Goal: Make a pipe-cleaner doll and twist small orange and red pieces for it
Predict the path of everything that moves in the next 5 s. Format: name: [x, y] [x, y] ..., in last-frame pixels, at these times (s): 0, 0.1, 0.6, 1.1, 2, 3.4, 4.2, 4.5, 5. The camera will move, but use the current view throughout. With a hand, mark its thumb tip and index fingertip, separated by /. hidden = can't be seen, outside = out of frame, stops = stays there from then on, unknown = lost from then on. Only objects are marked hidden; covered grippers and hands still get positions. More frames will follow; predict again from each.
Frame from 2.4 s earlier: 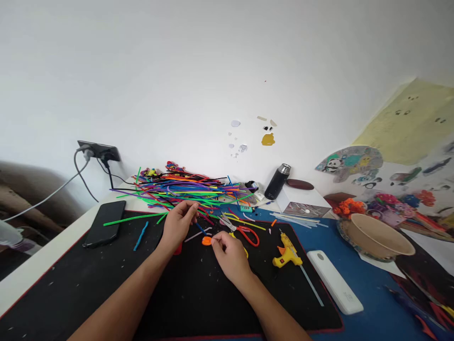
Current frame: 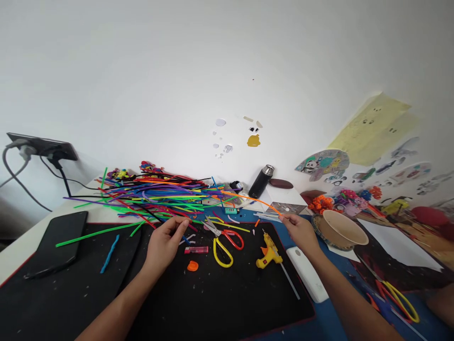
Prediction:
orange pipe cleaner: [251, 199] [256, 198] [179, 220] [189, 216] [203, 236] [188, 245] [189, 247] [187, 240] [187, 229]
left hand: [189, 221]/[189, 225] [190, 221]/[189, 225] [189, 220]/[190, 225] [181, 213]/[186, 213] [200, 227]/[200, 233] [193, 223]/[199, 227] [194, 226]/[194, 236] [189, 220]/[185, 232] [184, 215]/[181, 224]
right hand: [280, 215]/[279, 219] [276, 223]/[274, 226] [216, 249]/[214, 253] [226, 217]/[223, 223] [213, 229]/[206, 236] [190, 254]/[191, 268] [189, 257]/[191, 268] [192, 251]/[191, 261] [195, 241]/[194, 245]

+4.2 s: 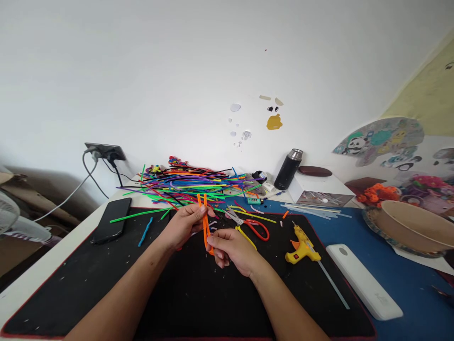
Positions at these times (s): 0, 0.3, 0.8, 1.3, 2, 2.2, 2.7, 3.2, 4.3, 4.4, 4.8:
orange pipe cleaner: [206, 227] [204, 220] [205, 211] [206, 213] [206, 213] [206, 213] [205, 213] [204, 211] [199, 211] stops
left hand: [209, 206]/[212, 218] [204, 201]/[203, 213] [199, 195]/[199, 206] [204, 196]/[202, 207] [203, 197]/[203, 208] [203, 197]/[202, 208] [203, 196]/[202, 208] [200, 196]/[202, 206] [188, 193]/[195, 195] stops
right hand: [206, 236]/[209, 250] [208, 232]/[209, 243] [213, 224]/[214, 229] [211, 231]/[213, 218] [214, 229]/[213, 222] [214, 229]/[212, 222] [215, 228]/[210, 223] [213, 228]/[209, 238] [209, 229]/[203, 237] stops

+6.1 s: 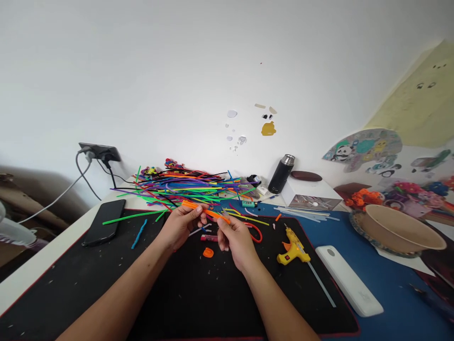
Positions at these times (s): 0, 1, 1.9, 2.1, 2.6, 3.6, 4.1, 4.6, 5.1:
orange pipe cleaner: [206, 211] [214, 217] [214, 222] [214, 224] [213, 222] [209, 218] stops
left hand: [205, 207]/[208, 209] [212, 215]/[212, 219] [217, 223]/[215, 230] [215, 222]/[213, 228] [215, 221]/[212, 232] [213, 215]/[208, 218] stops
right hand: [219, 217]/[213, 222] [222, 214]/[224, 231] [214, 221]/[216, 235] [217, 218]/[219, 234] [211, 224]/[213, 239] [214, 221]/[213, 233] [212, 228]/[208, 235] [212, 226]/[208, 234] [211, 229]/[211, 222]

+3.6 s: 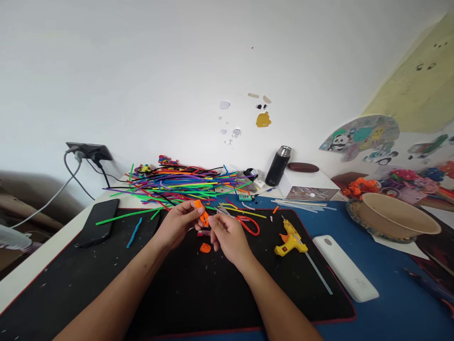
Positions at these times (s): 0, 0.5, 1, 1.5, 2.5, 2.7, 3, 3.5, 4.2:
right hand: [208, 216]/[208, 229] [207, 223]/[204, 231] [207, 222]/[204, 229] [207, 225]/[206, 218] [210, 224]/[208, 229] [209, 223]/[207, 230] [206, 222]/[206, 230] [209, 220]/[207, 231] [212, 216]/[209, 224]

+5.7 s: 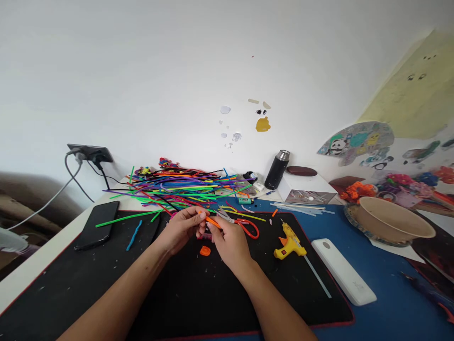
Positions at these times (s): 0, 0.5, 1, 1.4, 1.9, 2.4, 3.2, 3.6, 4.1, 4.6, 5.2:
orange pipe cleaner: [210, 220] [207, 217] [204, 215] [204, 215] [204, 217] [204, 217] [203, 216] [205, 216] [203, 212] [204, 214] [205, 216]
left hand: [208, 214]/[207, 217] [206, 213]/[205, 217] [207, 211]/[205, 217] [208, 211]/[204, 217] [208, 212]/[205, 218] [207, 212]/[205, 218] [208, 214]/[207, 218] [204, 212]/[201, 217] [200, 206]/[199, 210] [204, 210]/[202, 214] [209, 216]/[209, 217]
right hand: [210, 223]/[203, 222] [212, 219]/[206, 225] [215, 215]/[210, 224] [209, 224]/[206, 217] [211, 223]/[207, 227] [212, 223]/[208, 230] [212, 218]/[210, 228] [211, 220]/[209, 229] [214, 215]/[211, 220] [215, 216]/[213, 225] [211, 218]/[210, 227]

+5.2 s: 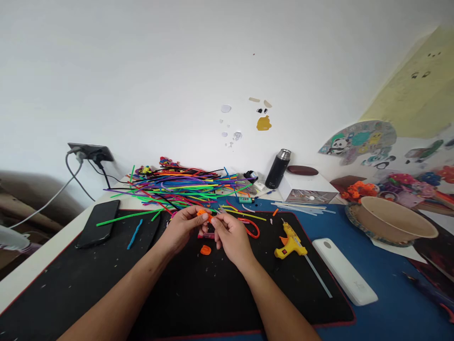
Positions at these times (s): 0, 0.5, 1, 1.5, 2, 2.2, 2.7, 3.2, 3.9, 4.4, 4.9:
orange pipe cleaner: [205, 215] [208, 218] [206, 217] [203, 224] [207, 225] [207, 225] [210, 222] [212, 218] [214, 219] [211, 220] [209, 226]
left hand: [209, 215]/[209, 216] [208, 213]/[206, 218] [211, 217]/[207, 223] [209, 227]/[205, 232] [202, 227]/[202, 235] [201, 227]/[198, 235] [197, 232]/[199, 241] [213, 222]/[215, 221] [216, 218]/[213, 221] [211, 218]/[210, 224] [204, 223]/[208, 227]
right hand: [212, 218]/[211, 227] [212, 217]/[211, 226] [210, 221]/[208, 228] [208, 229]/[204, 232] [206, 233]/[205, 234] [206, 234]/[206, 234] [209, 236]/[207, 236] [212, 224]/[211, 226] [214, 224]/[213, 226] [215, 223]/[214, 227] [212, 228]/[211, 233]

